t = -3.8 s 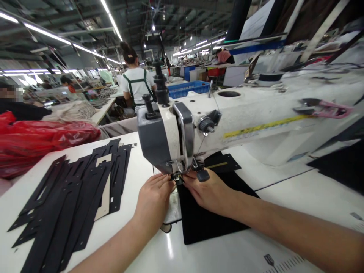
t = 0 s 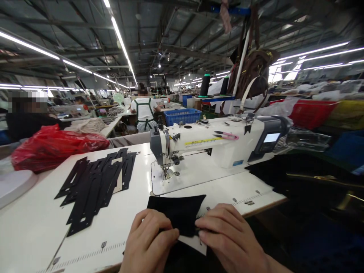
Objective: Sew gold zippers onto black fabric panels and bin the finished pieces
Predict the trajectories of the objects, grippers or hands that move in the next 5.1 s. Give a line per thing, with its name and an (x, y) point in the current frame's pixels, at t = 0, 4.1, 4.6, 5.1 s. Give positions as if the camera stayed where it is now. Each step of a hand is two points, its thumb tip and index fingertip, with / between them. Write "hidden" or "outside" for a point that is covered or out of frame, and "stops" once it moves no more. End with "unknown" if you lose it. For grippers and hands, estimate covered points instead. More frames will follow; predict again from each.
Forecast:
black fabric panel with gold zipper: hidden (309, 166) (292, 172) (234, 201)
right hand: (210, 238)/(200, 244) (278, 185)/(272, 180) (297, 169)/(300, 165) (221, 185)/(219, 186)

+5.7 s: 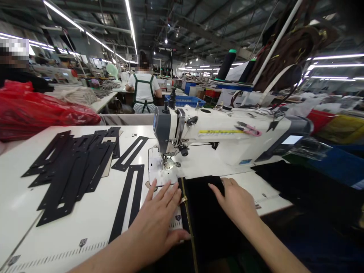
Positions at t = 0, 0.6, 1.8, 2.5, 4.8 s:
black fabric panel with gold zipper: (208, 220) (200, 204) (194, 200) (191, 187) (203, 184)
black slotted trim strip: (129, 203) (129, 203) (130, 211) (137, 198) hidden
left hand: (187, 235)/(183, 194) (184, 233)/(173, 180) (140, 258)/(146, 199) (122, 185)/(140, 177) unknown
right hand: (213, 184)/(220, 184) (202, 172)/(204, 163) (186, 197)/(168, 190) (179, 186)/(167, 176) (178, 186)/(174, 170)

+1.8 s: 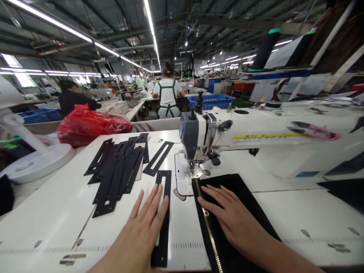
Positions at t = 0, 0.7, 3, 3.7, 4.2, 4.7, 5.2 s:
black fabric panel with gold zipper: (233, 220) (227, 202) (244, 200) (240, 211) (239, 211) (242, 206) (231, 195)
black slotted trim strip: (162, 216) (167, 202) hidden (191, 213) (191, 211) (197, 216) (199, 203)
left hand: (174, 270)/(177, 208) (153, 189)/(169, 182) unknown
right hand: (221, 211)/(198, 200) (211, 197)/(197, 184) (211, 198)/(204, 178) (206, 217)/(205, 186) (205, 218)/(206, 185) (206, 214)/(204, 187) (212, 205)/(194, 185)

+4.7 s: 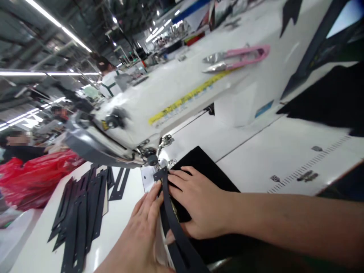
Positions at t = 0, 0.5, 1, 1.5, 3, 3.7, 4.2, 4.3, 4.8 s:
black fabric panel with gold zipper: (199, 201) (194, 191) (191, 186) (184, 175) (187, 173) (181, 179) (181, 177) (182, 177) (185, 177)
black slotted trim strip: (173, 224) (168, 209) (167, 204) (166, 191) (167, 189) (165, 195) (166, 192) (167, 193) (169, 192)
left hand: outside/(167, 195) (155, 211)/(164, 194) (155, 209)/(164, 194) (153, 192)/(162, 179) (154, 189)/(163, 179) (152, 188)/(160, 179) (153, 192)/(163, 184) (154, 191)/(163, 182) (157, 186)/(163, 176)
right hand: (170, 229)/(166, 190) (181, 205)/(156, 194) (183, 200)/(158, 192) (177, 189)/(157, 178) (175, 189)/(155, 179) (166, 185)/(158, 187) (167, 181)/(158, 180) (167, 180)/(157, 179) (167, 174)/(159, 174)

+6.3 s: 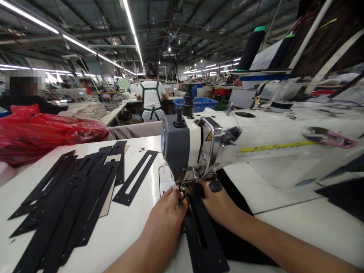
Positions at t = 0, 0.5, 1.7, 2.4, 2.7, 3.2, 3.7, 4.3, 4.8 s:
black fabric panel with gold zipper: (227, 218) (229, 220) (236, 221) (229, 205) (227, 198) (223, 189) (221, 188) (219, 183) (219, 183)
black slotted trim strip: (198, 218) (198, 217) (196, 217) (194, 204) (191, 199) (190, 194) stops
left hand: (181, 208)/(193, 200) (183, 207)/(191, 204) (191, 232)/(195, 221) (189, 212)/(193, 205) (187, 204)/(191, 198) (182, 196)/(190, 198) (183, 207)/(189, 203) (180, 199)/(189, 196) (182, 205)/(188, 199)
right hand: (194, 190)/(191, 195) (195, 182)/(193, 189) (214, 268)/(192, 256) (206, 236)/(188, 231) (200, 223)/(188, 224) (195, 213)/(184, 210) (201, 214)/(187, 208) (198, 203)/(186, 200) (205, 197)/(198, 202)

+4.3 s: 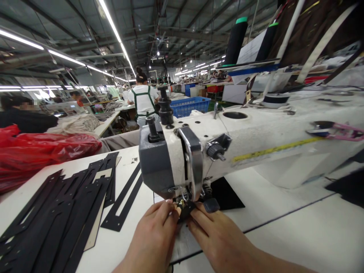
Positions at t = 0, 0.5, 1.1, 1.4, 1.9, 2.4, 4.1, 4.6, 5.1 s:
black fabric panel with gold zipper: (219, 194) (218, 194) (214, 195) (215, 192) (217, 190) (216, 190) (234, 259) (236, 252) (242, 265)
black slotted trim strip: (184, 206) (186, 209) (183, 209) (183, 207) (182, 207) (181, 207) (230, 224) (217, 205) (214, 203)
left hand: (176, 219)/(187, 212) (178, 227)/(186, 216) (181, 219)/(184, 218) (180, 216)/(182, 216) (179, 214)/(182, 215) (177, 212)/(180, 216) outside outside (182, 229)/(187, 220)
right hand: (196, 222)/(183, 219) (203, 214)/(197, 220) (197, 214)/(186, 208) (197, 206)/(183, 205) (193, 207)/(183, 209) (192, 206)/(184, 207) unknown

